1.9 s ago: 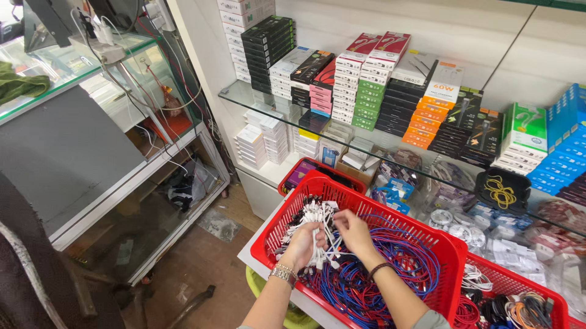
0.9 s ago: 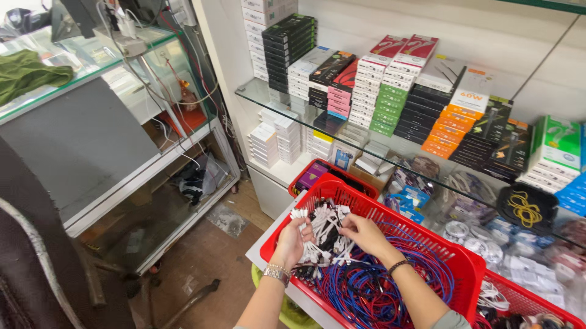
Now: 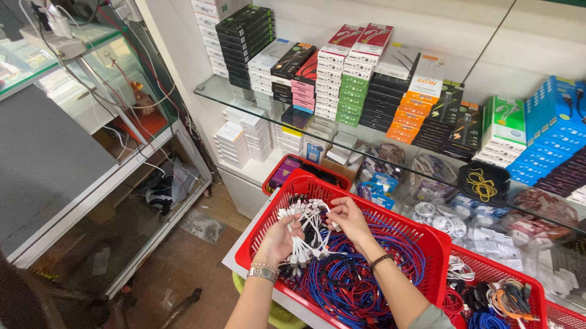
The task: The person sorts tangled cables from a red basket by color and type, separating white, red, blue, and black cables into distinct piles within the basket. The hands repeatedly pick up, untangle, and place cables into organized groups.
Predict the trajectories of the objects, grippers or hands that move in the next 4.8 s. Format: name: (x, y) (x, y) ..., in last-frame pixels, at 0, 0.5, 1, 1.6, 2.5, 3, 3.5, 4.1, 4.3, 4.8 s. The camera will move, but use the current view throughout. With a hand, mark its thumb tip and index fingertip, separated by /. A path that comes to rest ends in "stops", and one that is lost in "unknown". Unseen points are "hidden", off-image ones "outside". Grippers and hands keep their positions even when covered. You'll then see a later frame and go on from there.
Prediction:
bundle of short white cables: (293, 236) (326, 243) (283, 238) (298, 245) (295, 243) (290, 246) (313, 255) (317, 248) (319, 251) (307, 246)
short white cable: (326, 224) (333, 245) hidden hidden hidden hidden hidden hidden hidden hidden
short white cable: hidden hidden (318, 233) (326, 219) hidden hidden hidden hidden hidden hidden
short white cable: hidden hidden hidden hidden hidden (346, 257) (346, 257) (346, 257) (346, 257) (338, 248)
left hand: (293, 212)/(301, 215) (327, 216)/(335, 219) (283, 213)/(288, 214) (302, 220)/(307, 221) (294, 217)/(303, 223) (290, 217)/(297, 226) (332, 235)/(333, 249) (319, 226)/(330, 230) (325, 226)/(334, 234) (311, 220)/(317, 225)
right hand: (325, 210)/(329, 200) (336, 252)/(343, 241) (313, 233)/(310, 223) (324, 218)/(320, 216) (322, 231)/(326, 230) (322, 225)/(322, 221) (339, 235)/(340, 234) (330, 221)/(325, 220) (324, 221)/(321, 218) (342, 245)/(344, 246)

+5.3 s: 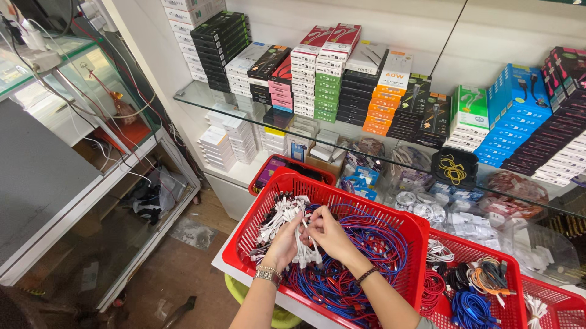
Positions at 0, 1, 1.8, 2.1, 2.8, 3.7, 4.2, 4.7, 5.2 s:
bundle of short white cables: (300, 239) (290, 243) (275, 242) (286, 239) (265, 238) (277, 236) (292, 232) (374, 245) (429, 251)
short white cable: hidden hidden hidden hidden (299, 207) (317, 200) (326, 207) (383, 243) hidden
left hand: (303, 209)/(305, 221) (289, 210)/(299, 217) (278, 218)/(285, 221) (283, 206)/(293, 213) (262, 213)/(269, 217) (278, 211)/(284, 217) (295, 208)/(300, 214) (384, 226)/(391, 241) (443, 256)/(449, 270)
right hand: (306, 226)/(312, 221) (301, 226)/(300, 226) (300, 215)/(300, 210) (299, 223)/(294, 213) (298, 226)/(287, 213) (313, 205)/(314, 201) (333, 216)/(331, 211) (394, 238)/(388, 232) (447, 252)/(452, 241)

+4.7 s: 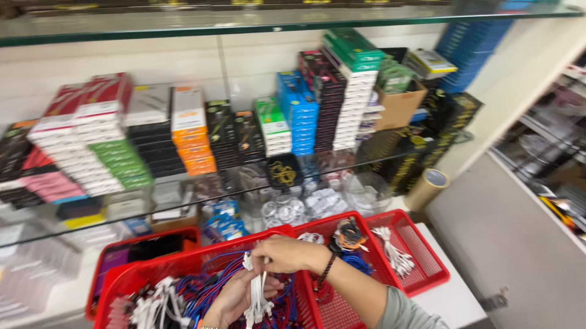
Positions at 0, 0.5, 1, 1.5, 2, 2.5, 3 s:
bundle of short white cables: (255, 289) (302, 257) (301, 261) (300, 266) (221, 305) outside (177, 326)
left hand: (256, 260)/(269, 270) (314, 250)/(324, 258) unknown
right hand: (267, 270)/(260, 269) (312, 250)/(311, 238) (318, 254)/(310, 253) (294, 266)/(298, 269) (237, 253)/(239, 256) (169, 315)/(181, 310) (225, 248)/(220, 242)

